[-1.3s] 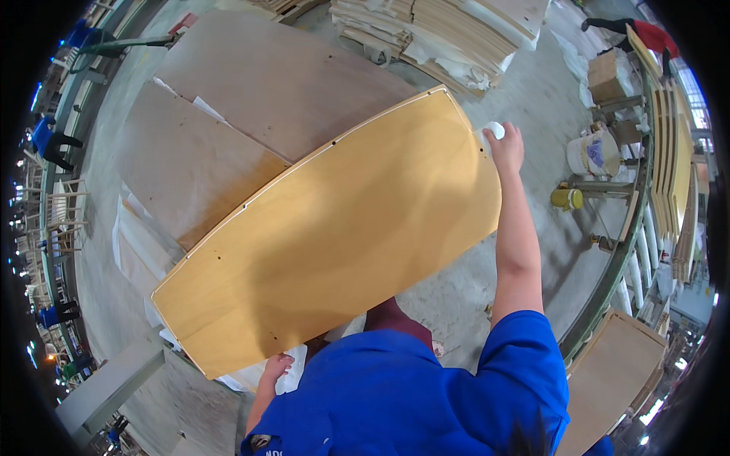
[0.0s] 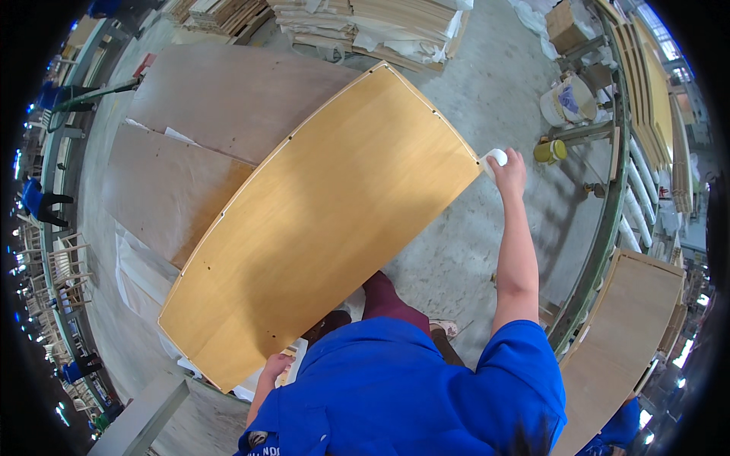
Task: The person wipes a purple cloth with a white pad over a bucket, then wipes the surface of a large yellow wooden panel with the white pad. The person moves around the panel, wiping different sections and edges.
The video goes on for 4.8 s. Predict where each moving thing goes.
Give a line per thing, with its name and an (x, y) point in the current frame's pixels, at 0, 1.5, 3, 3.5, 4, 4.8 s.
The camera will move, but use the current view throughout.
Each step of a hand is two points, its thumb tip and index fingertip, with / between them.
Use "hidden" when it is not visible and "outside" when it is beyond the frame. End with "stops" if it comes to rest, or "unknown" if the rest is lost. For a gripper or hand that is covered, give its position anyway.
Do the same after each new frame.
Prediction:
white plastic glue bag (pad-like): (494, 160) (282, 329) (213, 259) (207, 231) (209, 250) hidden
left hand: (298, 357)/(296, 358) (300, 404)/(301, 402) (295, 392)/(295, 389) (295, 390)/(294, 388) (311, 397)/(308, 396) (306, 432)/(312, 427)
right hand: (490, 156)/(503, 154) (277, 332)/(277, 316) (210, 263)/(209, 249) (204, 238)/(198, 219) (202, 240)/(197, 245) (156, 365)/(160, 380)

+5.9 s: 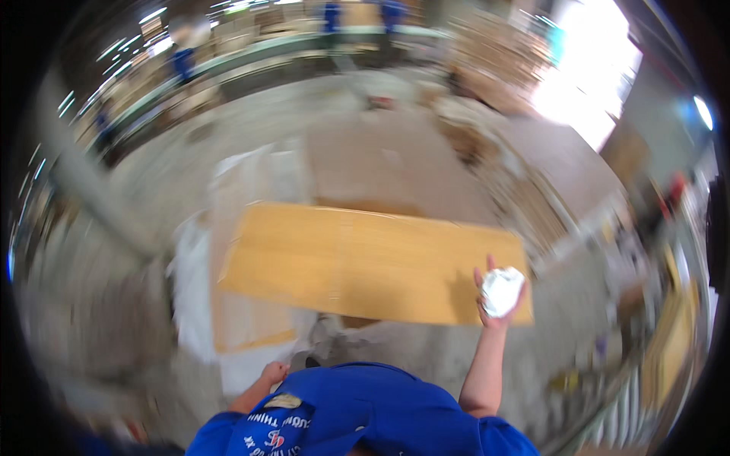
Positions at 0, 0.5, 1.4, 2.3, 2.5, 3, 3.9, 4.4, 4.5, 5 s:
white plastic glue bag (pad-like): (501, 291) (583, 405) (621, 425) (653, 382) (649, 390) (650, 406) (655, 404) (657, 395) (657, 392) (658, 374)
left hand: (294, 365)/(289, 373) (468, 350)/(465, 350) (571, 326)/(566, 325) (630, 293)/(627, 293) (656, 317)/(655, 318) (669, 350)/(671, 351) stops
right hand: (525, 282)/(508, 266) (595, 409)/(595, 393) (624, 432)/(628, 421) (658, 387)/(656, 383) (652, 394)/(651, 393) (653, 405)/(649, 411) (657, 402)/(654, 409) (658, 394)/(656, 399) (658, 391)/(656, 395) (658, 373)/(657, 377)

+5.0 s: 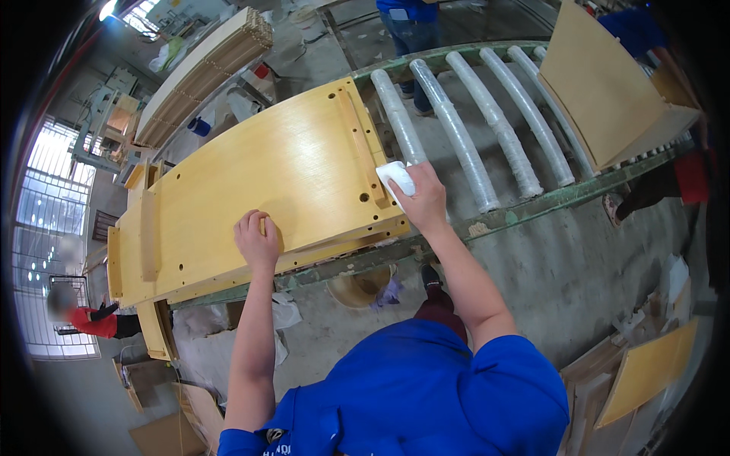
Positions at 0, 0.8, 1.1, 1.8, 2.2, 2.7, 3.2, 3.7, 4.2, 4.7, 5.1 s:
white plastic glue bag (pad-like): (396, 179) (395, 96) (368, 73) (359, 74) (369, 90) (380, 118) (385, 134) (411, 180) (425, 175) (268, 273) (240, 264)
right hand: (393, 181)/(402, 173) (397, 81)/(394, 77) (360, 66)/(369, 57) (351, 71)/(358, 61) (361, 89)/(366, 78) (373, 118)/(377, 105) (380, 134)/(384, 120) (405, 184)/(407, 167) (422, 157)/(402, 147) (261, 262)/(245, 257) (224, 251)/(219, 244)

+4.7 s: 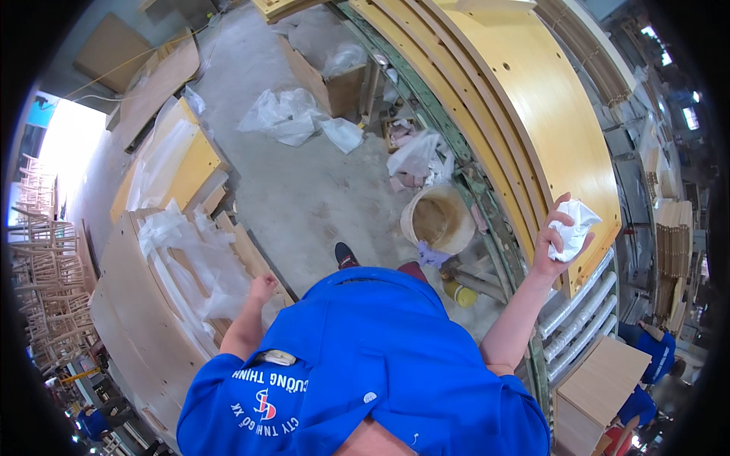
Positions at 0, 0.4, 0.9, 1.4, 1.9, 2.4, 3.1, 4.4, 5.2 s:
white plastic glue bag (pad-like): (570, 228) (570, 192) (565, 82) (539, 20) (521, 11) (478, 15) (518, 20) (539, 20) (524, 21)
left hand: (279, 277)/(274, 280) (307, 164)/(307, 174) outside outside outside outside outside stops
right hand: (593, 237)/(578, 202) (593, 192)/(581, 166) (578, 80)/(573, 81) (539, 15)/(553, 25) (513, 7)/(525, 11) (468, 13)/(482, 14) (520, 16)/(533, 25) (538, 11)/(548, 20) (522, 13)/(532, 22)

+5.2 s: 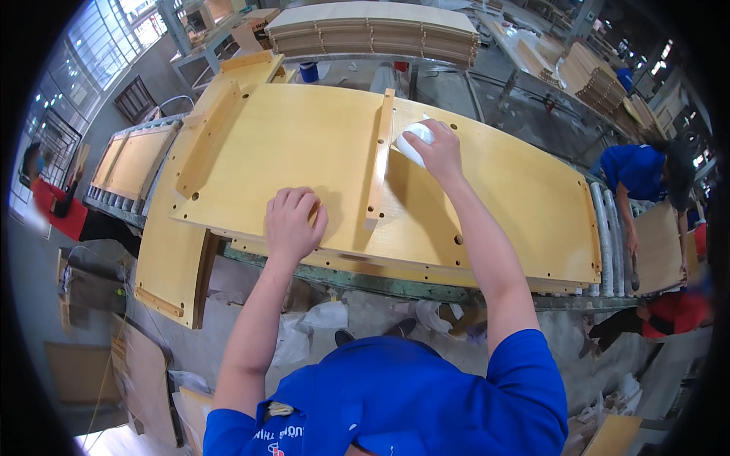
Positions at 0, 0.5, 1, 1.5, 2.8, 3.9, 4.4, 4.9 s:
white plastic glue bag (pad-like): (414, 141) (412, 205) (408, 222) (427, 180) (186, 120) (230, 75) (210, 99) (194, 121)
left hand: (320, 207)/(315, 204) (322, 207)/(316, 205) (319, 206)/(315, 205) (272, 211)/(267, 203) (266, 210)/(261, 204) stops
right hand: (407, 135)/(418, 128) (405, 201)/(414, 189) (401, 221)/(411, 204) (445, 145)/(407, 141) (176, 129)/(189, 111) (220, 78)/(228, 65) (201, 103)/(210, 87) (185, 126)/(194, 111)

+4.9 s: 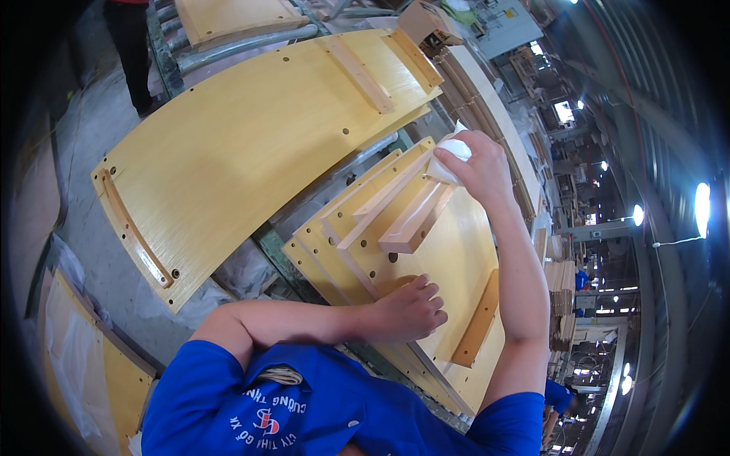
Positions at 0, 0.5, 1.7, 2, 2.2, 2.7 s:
white plastic glue bag (pad-like): (449, 160) (434, 187) (404, 239) (414, 258) (415, 263) (444, 305)
left hand: (430, 327)/(431, 316) (432, 322)/(428, 312) (415, 355)/(413, 348) (363, 351)/(359, 346) (348, 342)/(346, 336) (352, 337)/(351, 332)
right hand: (441, 151)/(455, 144) (423, 186)/(437, 171) (388, 251)/(402, 234) (399, 269)/(413, 257) (400, 275)/(414, 261) (433, 313)/(445, 298)

